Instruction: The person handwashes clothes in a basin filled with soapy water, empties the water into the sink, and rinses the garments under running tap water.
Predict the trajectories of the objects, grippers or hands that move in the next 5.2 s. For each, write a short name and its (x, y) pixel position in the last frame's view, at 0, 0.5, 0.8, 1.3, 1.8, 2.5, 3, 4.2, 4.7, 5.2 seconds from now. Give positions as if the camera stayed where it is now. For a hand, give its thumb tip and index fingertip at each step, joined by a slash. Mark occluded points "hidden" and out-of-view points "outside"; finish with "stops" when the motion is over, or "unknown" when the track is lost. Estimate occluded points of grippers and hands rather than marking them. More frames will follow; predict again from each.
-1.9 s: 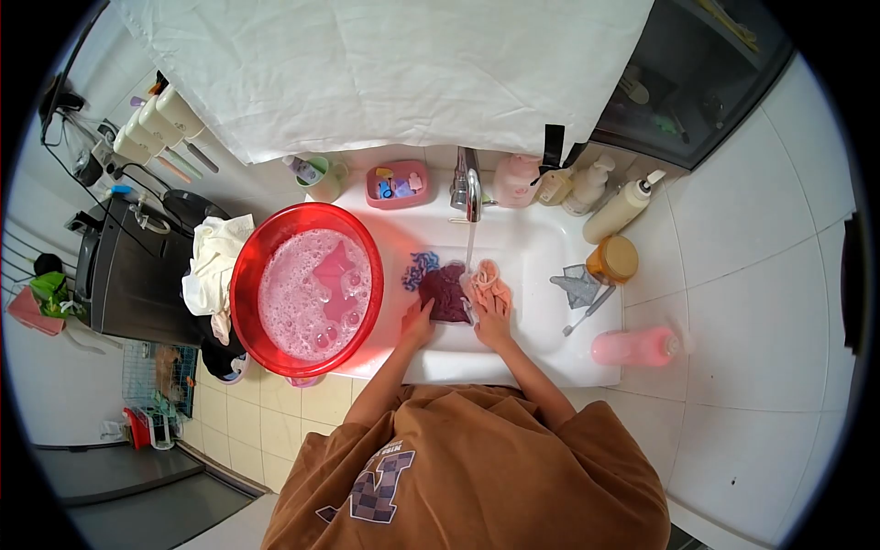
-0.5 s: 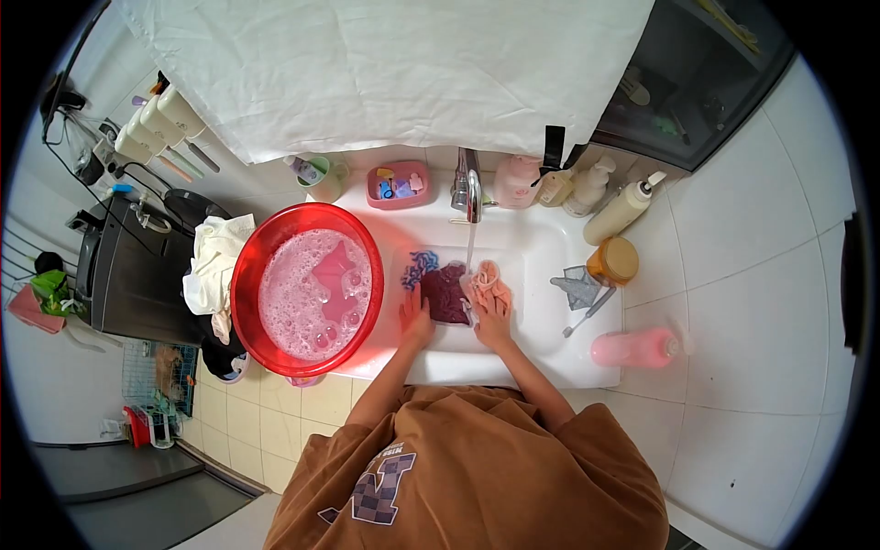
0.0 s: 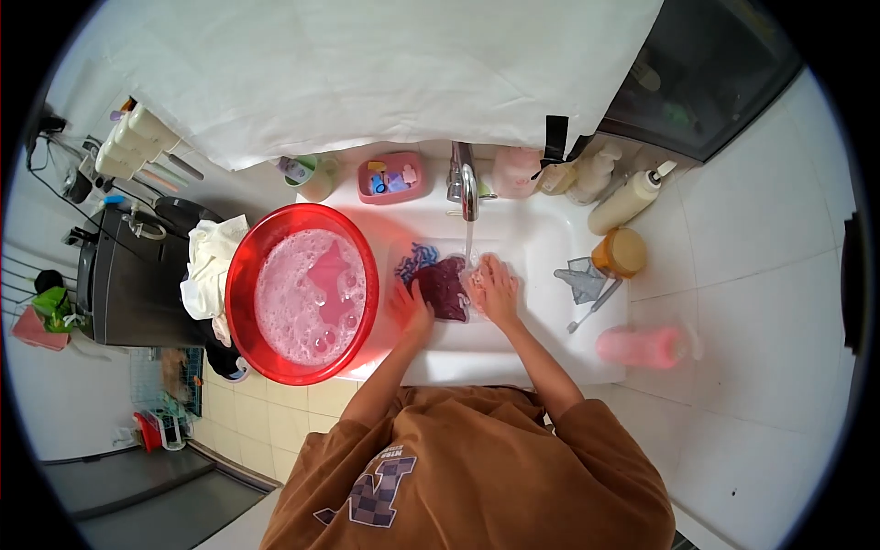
red plastic basin: (301, 293) (301, 293) (301, 293) (301, 293) (301, 293) (301, 293) (301, 293) (326, 300) stops
maroon garment: (441, 289) (446, 280) (445, 277) (441, 278) (439, 284) (424, 304) (377, 322) (377, 322) (377, 322) (422, 300)
left hand: (431, 306)/(413, 286) (450, 304)/(449, 278) (450, 309)/(447, 279) (449, 311)/(448, 283) (444, 303)/(445, 292) (445, 333)/(448, 323) (337, 329)/(339, 321) (260, 324)/(256, 324) stops
right hand: (479, 283)/(484, 270) (476, 290)/(478, 268) (474, 294)/(472, 274) (476, 300)/(474, 276) (489, 230)/(491, 219) (481, 187)/(485, 190) (392, 258)/(391, 268) (393, 293)/(396, 288) (406, 287)/(409, 275) (452, 317)/(460, 291)

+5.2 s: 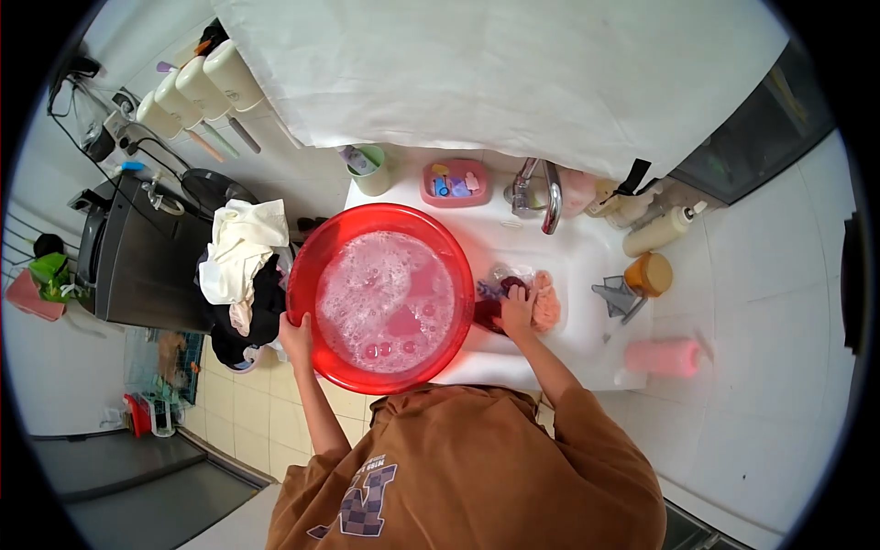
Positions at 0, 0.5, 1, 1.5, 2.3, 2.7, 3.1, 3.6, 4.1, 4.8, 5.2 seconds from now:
red plastic basin: (381, 298) (381, 298) (380, 298) (381, 301) (385, 297) (391, 292) (400, 289) (413, 282) (421, 277) (435, 283) (452, 294)
maroon garment: (500, 302) (522, 313) (508, 314) (494, 299) (520, 327) (523, 331) (530, 332) (533, 334) (540, 335) (541, 335) (546, 341)
peach garment: (546, 301) (561, 317) (548, 306) (538, 296) hidden hidden hidden hidden hidden hidden hidden
blue patterned garment: (488, 290) (517, 288) (498, 284) (492, 272) (529, 305) (531, 309) (534, 310) (536, 311) stops
left hand: (305, 313)/(295, 313) (306, 311)/(293, 309) (307, 311)/(295, 308) (307, 312)/(298, 310) (307, 319)/(305, 305) (312, 306)/(311, 291) (323, 295)/(322, 281) (343, 285)/(342, 269) (370, 276)/(362, 263) (431, 303)/(420, 315) (465, 332)/(448, 349)
right hand: (496, 322)/(504, 298) (528, 316)/(534, 289) (512, 307)/(502, 281) (499, 292)/(498, 274) (537, 326)/(538, 318) stops

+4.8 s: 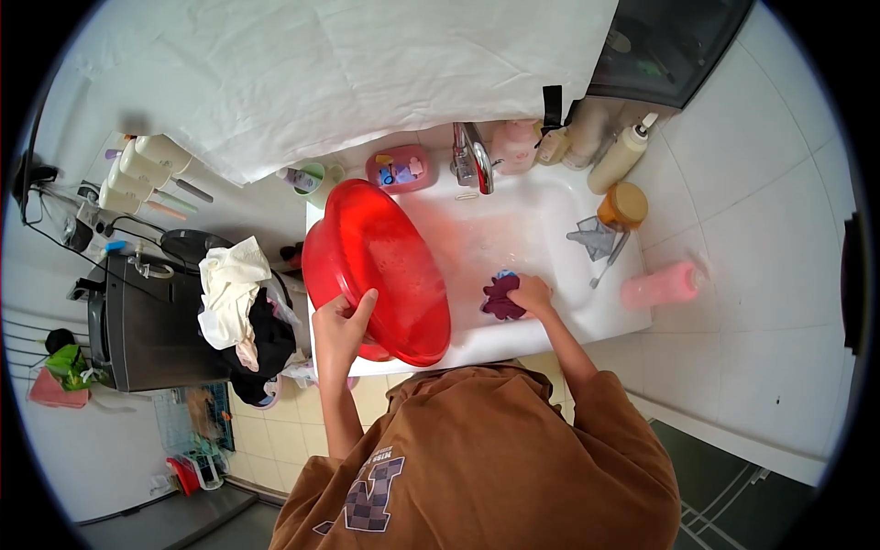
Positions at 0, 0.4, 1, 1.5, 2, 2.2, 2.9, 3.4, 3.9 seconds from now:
red plastic basin: (377, 272) (395, 280) (416, 287) (424, 283) (421, 289) (425, 304) (438, 282) (440, 290) (449, 282)
maroon garment: (502, 297) (501, 299) (503, 297) (547, 279) (557, 299) (551, 293) (514, 196) (532, 226) (544, 229)
blue patterned garment: (503, 275) (505, 275) (510, 275) (558, 253) (559, 273) (550, 267) (494, 172) hidden hidden
left hand: (371, 292)/(369, 307) (410, 312)/(402, 332) (432, 325)/(425, 346) (394, 330)/(389, 325) (370, 335)/(364, 326) (359, 347)/(354, 345) (364, 337)/(364, 323) (363, 331)/(361, 315) (370, 330)/(368, 325)
right hand: (514, 293)/(517, 283) (513, 294)/(516, 282) (513, 294)/(519, 281) (560, 280)/(561, 262) (567, 295)/(567, 277) (558, 286)/(559, 273) (516, 186)/(500, 155) (532, 217)/(522, 215) (532, 208)/(523, 219)

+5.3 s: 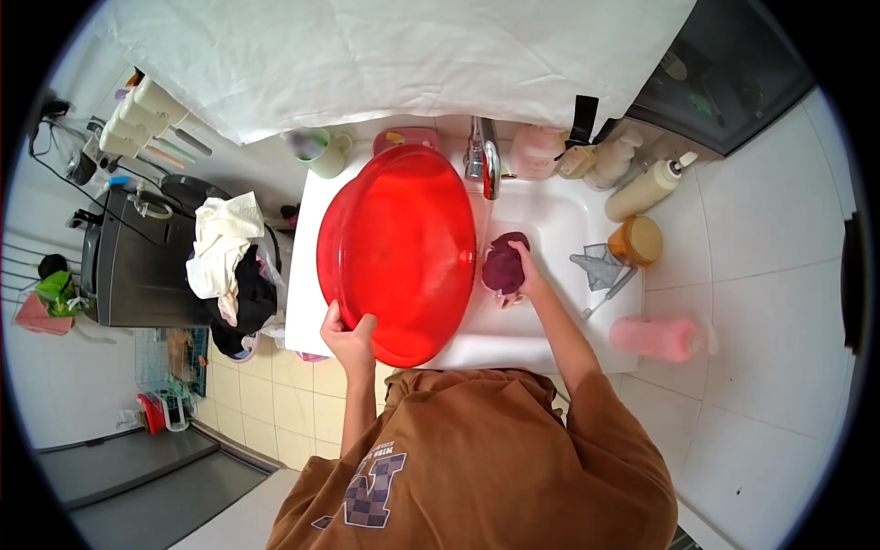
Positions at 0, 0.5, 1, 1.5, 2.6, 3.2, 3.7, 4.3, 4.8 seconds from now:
red plastic basin: (399, 256) (370, 248) (382, 240) (416, 261) (415, 234) (404, 233) (434, 238) (455, 241) (453, 251)
maroon garment: (503, 264) (535, 284) (516, 310) (528, 304) (527, 281) (503, 276) (532, 296) (549, 316) (537, 323)
left hand: (367, 317)/(359, 310) (369, 328)/(363, 332) (370, 337)/(367, 354) (368, 328)/(361, 312) (350, 313)/(337, 293) (348, 314)/(337, 292) (364, 298)/(351, 269) (392, 277)/(380, 254) (391, 275)/(383, 264)
right hand: (512, 242)/(498, 247) (535, 262)/(525, 266) (503, 307)/(515, 302) (516, 295)/(523, 290) (514, 257)/(509, 246) (489, 245)/(490, 243) (521, 275)/(519, 263) (534, 290)/(538, 276) (522, 286)/(525, 277)

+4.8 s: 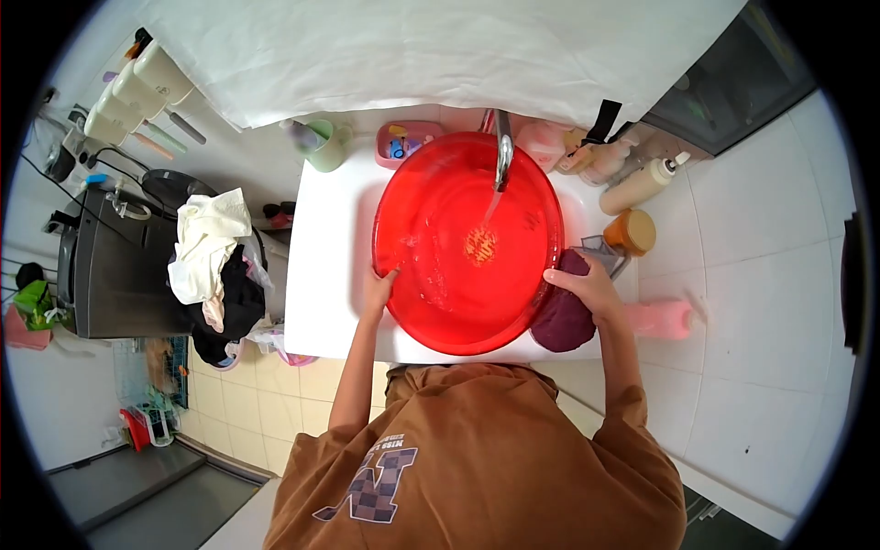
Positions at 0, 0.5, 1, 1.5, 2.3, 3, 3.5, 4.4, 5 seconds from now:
red plastic basin: (469, 243) (475, 271) (455, 280) (480, 275) (508, 275) (450, 290) (396, 300) (342, 250) (310, 239)
maroon garment: (564, 308) (581, 304) (568, 293) (597, 277) (614, 240) (575, 293) (530, 313) (503, 294) (501, 286)
left hand: (397, 270)/(386, 259) (384, 298)/(388, 274) (372, 285)/(369, 273) (396, 306)/(406, 289) (431, 303)/(437, 309) (374, 340)/(370, 311) (316, 355)/(291, 328) (348, 306)/(314, 246) (337, 330)/(331, 295)
right hand: (550, 273)/(549, 265) (577, 243)/(567, 241) (561, 243)/(548, 247) (584, 222)/(578, 229) (585, 180)/(581, 191) (556, 251)/(542, 251) (509, 272)/(493, 277) (475, 281)/(477, 282) (481, 274)/(480, 269)

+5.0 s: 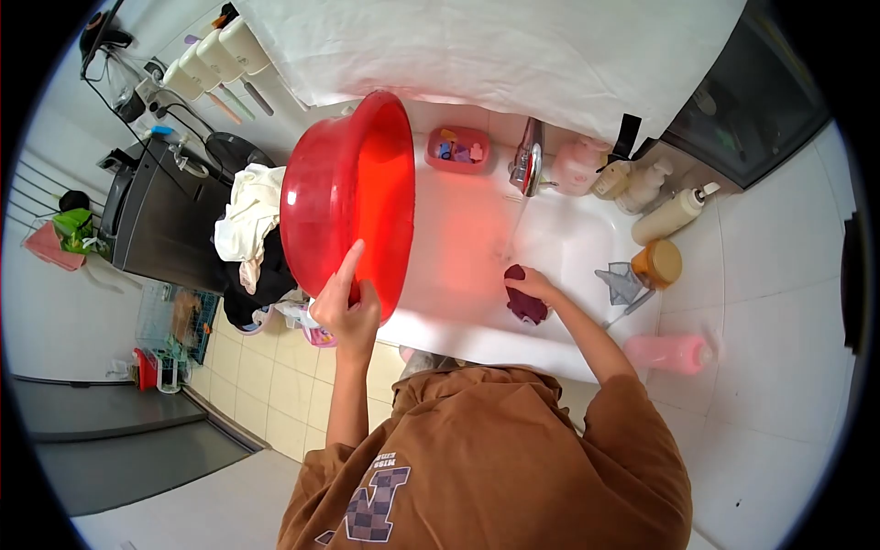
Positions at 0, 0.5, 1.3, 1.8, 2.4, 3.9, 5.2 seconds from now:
red plastic basin: (349, 209) (339, 221) (340, 240) stops
maroon garment: (524, 297) (521, 296) (516, 289) (499, 275) (480, 263) (479, 274) (476, 258)
peach garment: hidden hidden hidden hidden hidden (524, 280) (537, 260)
left hand: (352, 282)/(352, 245) (327, 295)/(291, 257) (300, 305)/(271, 297) (312, 317)/(291, 312) (487, 289)/(493, 266) (468, 269)/(470, 261) (463, 278)/(479, 256)
right hand: (506, 282)/(506, 277) (504, 289)/(513, 272) (512, 287)/(520, 259) (502, 255)/(507, 248) (495, 276)/(495, 265) (529, 278)/(535, 267) (504, 288)/(509, 262)

